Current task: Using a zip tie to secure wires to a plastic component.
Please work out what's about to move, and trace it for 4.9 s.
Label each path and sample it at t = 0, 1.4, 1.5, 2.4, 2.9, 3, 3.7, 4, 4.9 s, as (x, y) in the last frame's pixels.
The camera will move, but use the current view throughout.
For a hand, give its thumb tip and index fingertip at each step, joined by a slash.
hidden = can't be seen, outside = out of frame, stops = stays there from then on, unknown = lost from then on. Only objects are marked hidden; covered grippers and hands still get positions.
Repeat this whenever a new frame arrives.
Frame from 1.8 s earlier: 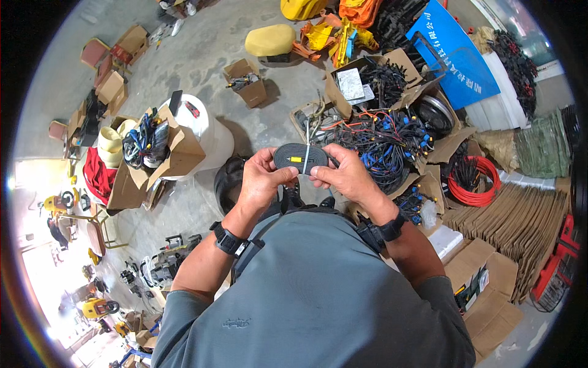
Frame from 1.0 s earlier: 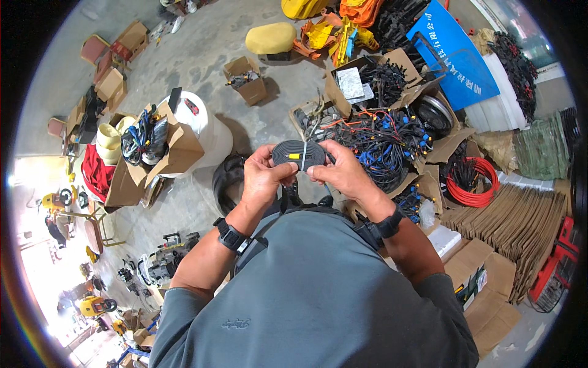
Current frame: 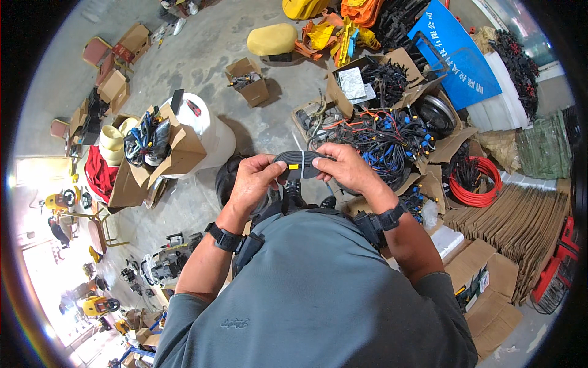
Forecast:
coiled black cable with white zip tie: (299, 165) (302, 184) (301, 185) (302, 191) (301, 176) (302, 176) (302, 169) (301, 163) (303, 153)
left hand: (283, 165)/(286, 166) (299, 180)/(298, 179) (298, 180)/(298, 177) (300, 181)/(299, 182) (289, 180)/(291, 179) (290, 178)/(292, 178) (291, 173)/(291, 170) (296, 175)/(293, 162) (303, 167)/(293, 137)
right hand: (316, 162)/(312, 161) (311, 181)/(311, 176) (309, 180)/(309, 175) (310, 180)/(305, 179) (317, 177)/(312, 170) (315, 182)/(311, 172) (314, 179)/(311, 166) (312, 178)/(309, 162) (314, 168)/(312, 136)

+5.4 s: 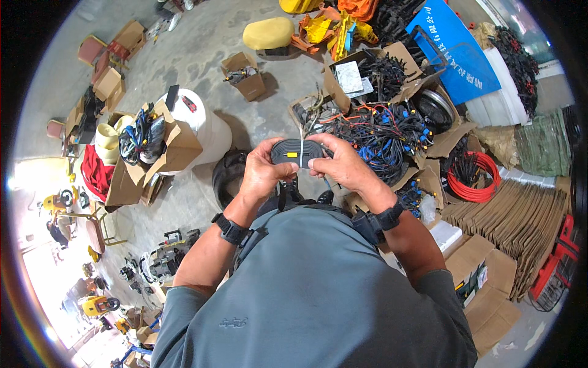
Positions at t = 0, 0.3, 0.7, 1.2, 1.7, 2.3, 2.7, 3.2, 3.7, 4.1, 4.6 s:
coiled black cable with white zip tie: (298, 153) (300, 157) (300, 163) (304, 167) (301, 187) (306, 214) (309, 224) (305, 208) stops
left hand: (296, 164)/(290, 143) (289, 164)/(289, 152) (289, 165)/(290, 159) (287, 173)/(284, 174) (302, 187)/(301, 188) (307, 224)/(310, 214) (308, 232)/(309, 221) (298, 199)/(300, 201) (301, 204)/(301, 206) stops
right hand: (311, 163)/(306, 144) (315, 161)/(310, 148) (317, 162)/(315, 162) (321, 164)/(319, 164) (315, 175)/(313, 180) (328, 213)/(331, 209) (333, 225)/(335, 224) (330, 205)/(331, 204) (316, 210)/(317, 204) (310, 212)/(310, 207) (308, 206)/(309, 202)

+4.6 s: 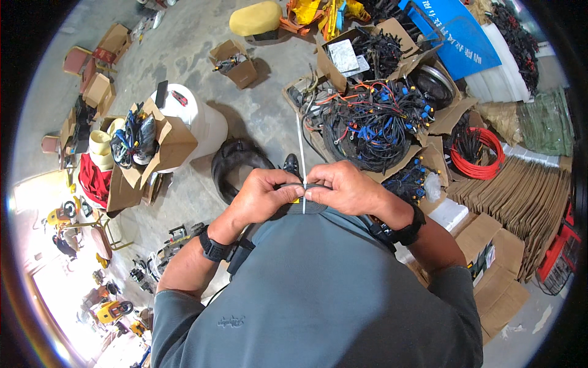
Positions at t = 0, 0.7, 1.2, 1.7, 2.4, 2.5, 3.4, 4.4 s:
coiled black cable with white zip tie: (302, 198) (288, 167) (298, 148) (298, 142) (302, 132) (303, 132) (299, 157) (303, 170)
left hand: (301, 192)/(301, 191) (281, 166)/(282, 153) (296, 164)/(291, 124) (299, 158)/(293, 127) (294, 150)/(293, 140) (294, 149)/(293, 138) (293, 165)/(297, 144) (297, 173)/(299, 162)
right hand: (309, 194)/(310, 189) (312, 162)/(302, 158) (324, 136)/(316, 139) (310, 163)/(310, 158) (313, 151)/(311, 149) (312, 151)/(311, 149) (320, 163)/(316, 150) (315, 167)/(311, 163)

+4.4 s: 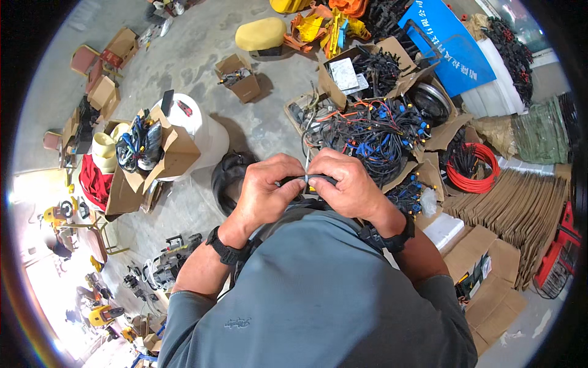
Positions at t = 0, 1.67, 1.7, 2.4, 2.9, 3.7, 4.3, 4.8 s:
coiled black cable with white zip tie: (306, 182) (304, 183) (304, 183) (305, 176) (305, 171) (307, 164) (307, 159) (288, 129)
left hand: (299, 185)/(302, 174) (292, 180)/(294, 176) (292, 179)/(293, 176) (294, 182)/(294, 179) (295, 187)/(293, 175) (300, 179)/(299, 168) (302, 176)/(301, 164) (289, 147)/(287, 139)
right hand: (317, 179)/(314, 176) (314, 176)/(312, 175) (314, 176)/(313, 174) (323, 168)/(319, 172) (321, 169)/(316, 166) (314, 170)/(313, 152) (312, 167)/(313, 149) (308, 157)/(314, 140)

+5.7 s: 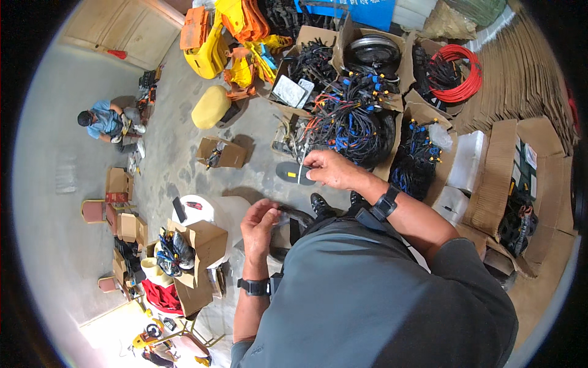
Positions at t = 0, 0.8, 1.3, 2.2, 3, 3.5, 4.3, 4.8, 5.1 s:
coiled black cable with white zip tie: (295, 173) (327, 182) (321, 198) (314, 201) (316, 184) (320, 185) (308, 201) (297, 212) (300, 220)
left hand: (274, 210)/(271, 200) (313, 187)/(312, 178) (315, 197)/(311, 186) (299, 194)/(301, 187) (326, 199)/(300, 168) (327, 201)/(306, 162) (306, 204)/(313, 184) (314, 220)/(310, 215) (319, 235)/(314, 226)
right hand: (307, 175)/(305, 170) (342, 199)/(324, 167) (331, 203)/(320, 190) (325, 201)/(325, 205) (330, 186)/(326, 187) (331, 188)/(331, 190) (320, 170)/(312, 170) (309, 176)/(304, 190) (309, 191)/(299, 200)

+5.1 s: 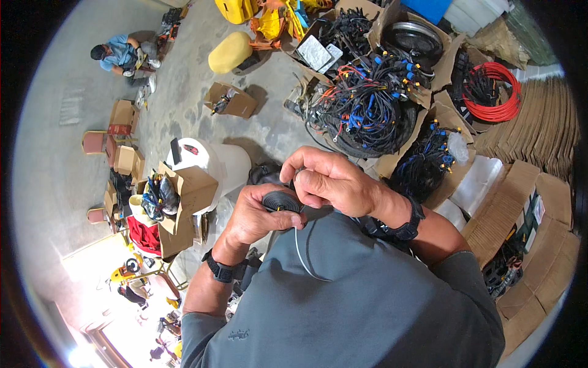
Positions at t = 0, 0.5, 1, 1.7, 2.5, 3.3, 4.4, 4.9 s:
coiled black cable with white zip tie: (282, 202) (279, 192) (264, 158) (246, 144) (244, 163) (241, 160) (227, 168) (243, 171)
left hand: (300, 221)/(298, 210) (297, 206)/(297, 199) (237, 141)/(262, 135) (238, 141)/(241, 135) (249, 168)/(252, 156) (249, 167)/(252, 156) (231, 177)/(235, 171) (239, 157)/(247, 157)
right hand: (298, 176)/(286, 181) (307, 153)/(291, 155) (288, 181)/(290, 176) (266, 140)/(269, 141) (252, 154)/(254, 149) (253, 157)/(256, 151) (242, 180)/(249, 176) (251, 161)/(259, 150)

